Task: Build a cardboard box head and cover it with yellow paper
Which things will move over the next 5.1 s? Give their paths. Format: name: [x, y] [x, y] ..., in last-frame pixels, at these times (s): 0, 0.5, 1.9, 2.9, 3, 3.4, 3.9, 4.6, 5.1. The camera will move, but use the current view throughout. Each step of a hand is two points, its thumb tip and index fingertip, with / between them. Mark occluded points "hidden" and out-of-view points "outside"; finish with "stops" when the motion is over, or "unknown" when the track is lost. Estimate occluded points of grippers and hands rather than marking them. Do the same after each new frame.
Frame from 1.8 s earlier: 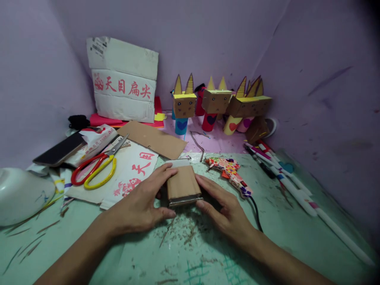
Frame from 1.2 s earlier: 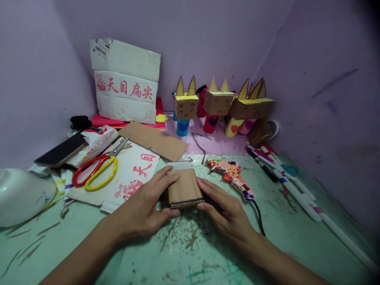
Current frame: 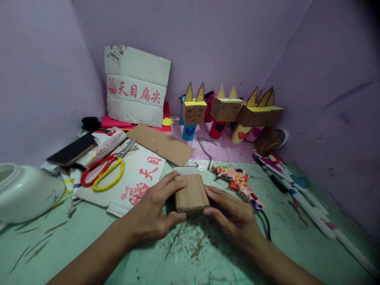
right hand: [205, 210]/[203, 189] [197, 211]/[204, 187] [198, 211]/[198, 177] [196, 210]/[197, 177] [197, 211]/[197, 177] [198, 214]/[198, 177] [198, 214]/[199, 176] [196, 213]/[199, 176] [197, 211]/[199, 178]

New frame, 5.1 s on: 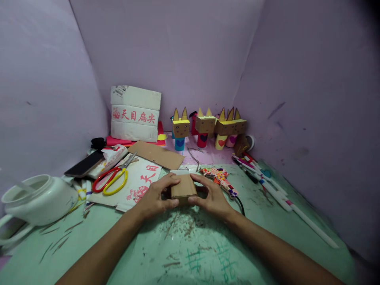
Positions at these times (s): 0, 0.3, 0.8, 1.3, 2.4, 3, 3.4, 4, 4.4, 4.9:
right hand: [187, 199]/[187, 176] [187, 200]/[187, 176] [187, 199]/[188, 176] [188, 201]/[186, 181] [190, 199]/[187, 189] stops

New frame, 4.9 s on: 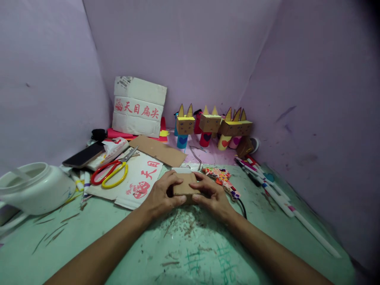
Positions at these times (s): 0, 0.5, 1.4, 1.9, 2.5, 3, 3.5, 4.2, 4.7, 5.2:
small brown cardboard box: [185, 185] [186, 186] [186, 182] [193, 193] [187, 185] stops
left hand: [185, 199]/[184, 184] [184, 199]/[183, 182] [178, 196]/[186, 182] [183, 211]/[187, 175] [186, 201]/[180, 169] stops
right hand: [193, 197]/[190, 187] [196, 196]/[190, 184] [208, 179]/[202, 173] [203, 190]/[192, 180] [191, 204]/[192, 172] [190, 193]/[192, 173] stops

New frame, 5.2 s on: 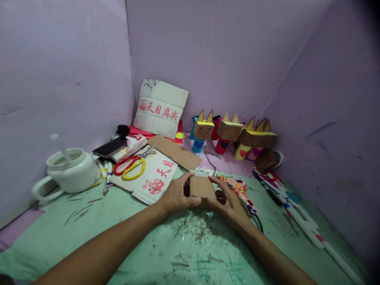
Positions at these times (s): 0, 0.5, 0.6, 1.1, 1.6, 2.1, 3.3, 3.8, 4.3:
small brown cardboard box: [202, 190] [202, 191] [203, 191] [202, 190] [202, 190] [215, 175] [204, 185] stops
left hand: [201, 203]/[196, 175] [198, 207]/[194, 172] [197, 212]/[194, 171] [199, 202]/[196, 174] [199, 202]/[196, 174] [204, 199]/[199, 171] [196, 194]/[189, 169] [201, 197]/[200, 178] [199, 198]/[198, 181]
right hand: [207, 197]/[208, 179] [207, 197]/[207, 179] [207, 197]/[207, 179] [207, 197]/[207, 180] [205, 200]/[208, 180] [218, 184]/[228, 174] [211, 193]/[218, 188] [210, 191]/[210, 170] [210, 192]/[210, 172]

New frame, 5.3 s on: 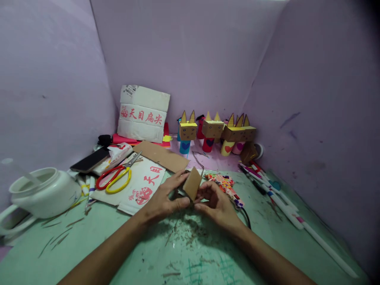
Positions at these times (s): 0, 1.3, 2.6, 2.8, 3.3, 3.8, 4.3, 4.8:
small brown cardboard box: [191, 185] [190, 197] [190, 195] [188, 197] [189, 196] [189, 196] [191, 187] [181, 190]
left hand: [190, 200]/[190, 173] [181, 195]/[183, 179] [188, 215]/[186, 180] [187, 216]/[184, 178] [188, 214]/[188, 180] [173, 212]/[188, 182] [182, 195]/[184, 175] [167, 200]/[181, 172]
right hand: [193, 208]/[200, 195] [206, 215]/[202, 197] [197, 210]/[201, 200] [196, 216]/[200, 203] [194, 213]/[203, 204] [197, 217]/[199, 198] [203, 201]/[207, 181] [231, 176]/[225, 179]

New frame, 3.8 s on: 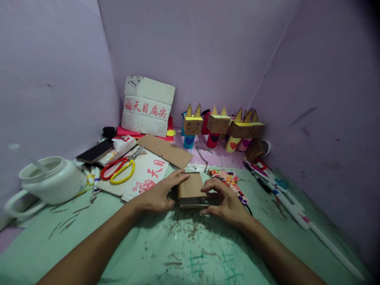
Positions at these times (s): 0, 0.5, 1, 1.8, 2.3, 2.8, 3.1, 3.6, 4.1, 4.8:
small brown cardboard box: [192, 190] [195, 181] [185, 183] [188, 191] [185, 187] [185, 184] stops
colorful patterned hot glue gun: [228, 180] [228, 180] [228, 180] [239, 168] [224, 195] [225, 193] [224, 193] [224, 193] [225, 193] [228, 191]
left hand: [176, 204]/[191, 176] [186, 188]/[188, 168] [171, 192]/[185, 166] [173, 185]/[187, 171] [178, 178]/[187, 174] [179, 176]/[185, 172] [179, 176]/[185, 172] [178, 176]/[184, 171] stops
right hand: [199, 210]/[202, 192] [207, 195]/[212, 175] [237, 171]/[229, 174] [238, 180]/[231, 183] [225, 209]/[216, 206] [223, 207]/[215, 186] [224, 207]/[215, 185] [226, 206]/[215, 188] [226, 204]/[215, 190] [228, 203]/[216, 189]

